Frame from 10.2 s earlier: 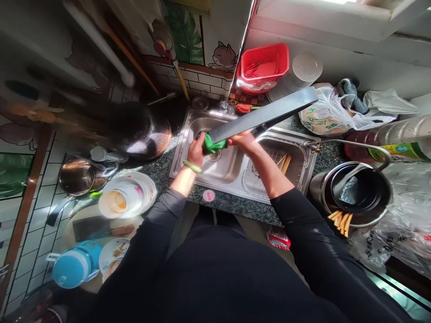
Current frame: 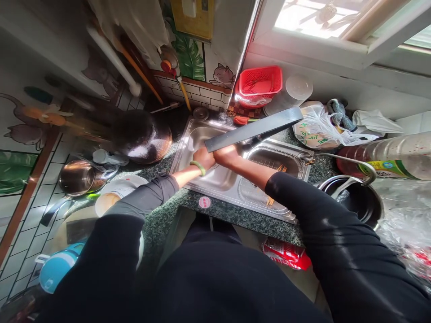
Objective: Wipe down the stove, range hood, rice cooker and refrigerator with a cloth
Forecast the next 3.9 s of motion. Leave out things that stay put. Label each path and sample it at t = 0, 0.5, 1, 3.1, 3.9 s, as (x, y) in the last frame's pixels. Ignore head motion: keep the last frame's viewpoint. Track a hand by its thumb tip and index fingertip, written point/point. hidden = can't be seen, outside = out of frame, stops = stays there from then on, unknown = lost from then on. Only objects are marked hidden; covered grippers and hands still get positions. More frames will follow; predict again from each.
right hand: (212, 151)/(210, 152) (211, 147)/(210, 148) (215, 151)/(216, 151) (222, 150)/(219, 147) (230, 154)/(229, 141)

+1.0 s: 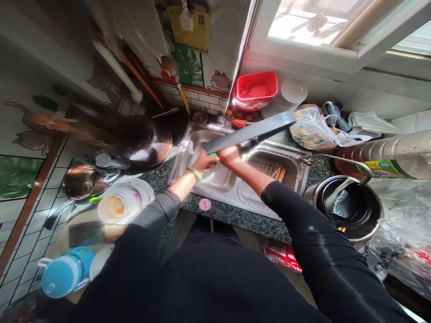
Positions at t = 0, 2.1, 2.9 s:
left hand: (219, 159)/(216, 154) (211, 157)/(208, 157) (195, 155)/(200, 147)
right hand: (214, 154)/(215, 153) (221, 152)/(218, 150) (229, 156)/(227, 143)

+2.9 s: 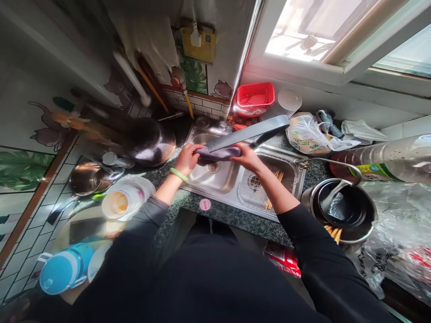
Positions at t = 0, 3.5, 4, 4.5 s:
green and dark purple cloth: (218, 155) (218, 161) (227, 173) (224, 161)
left hand: (198, 155)/(203, 147) (221, 152)/(221, 158) (217, 175)/(221, 172) (227, 171)/(228, 161)
right hand: (230, 157)/(229, 145) (220, 160)/(216, 157) (237, 176)/(235, 167) (222, 153)/(217, 161)

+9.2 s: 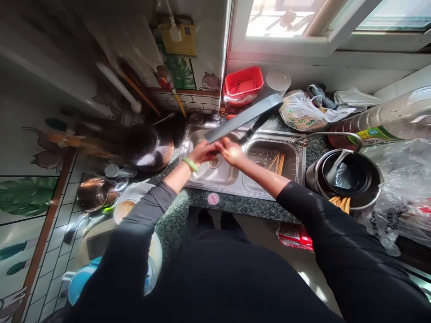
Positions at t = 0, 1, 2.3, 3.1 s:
green and dark purple cloth: hidden (219, 150) (288, 213) outside
left hand: (218, 150)/(218, 147) (212, 146)/(210, 143) (307, 206)/(290, 212) outside

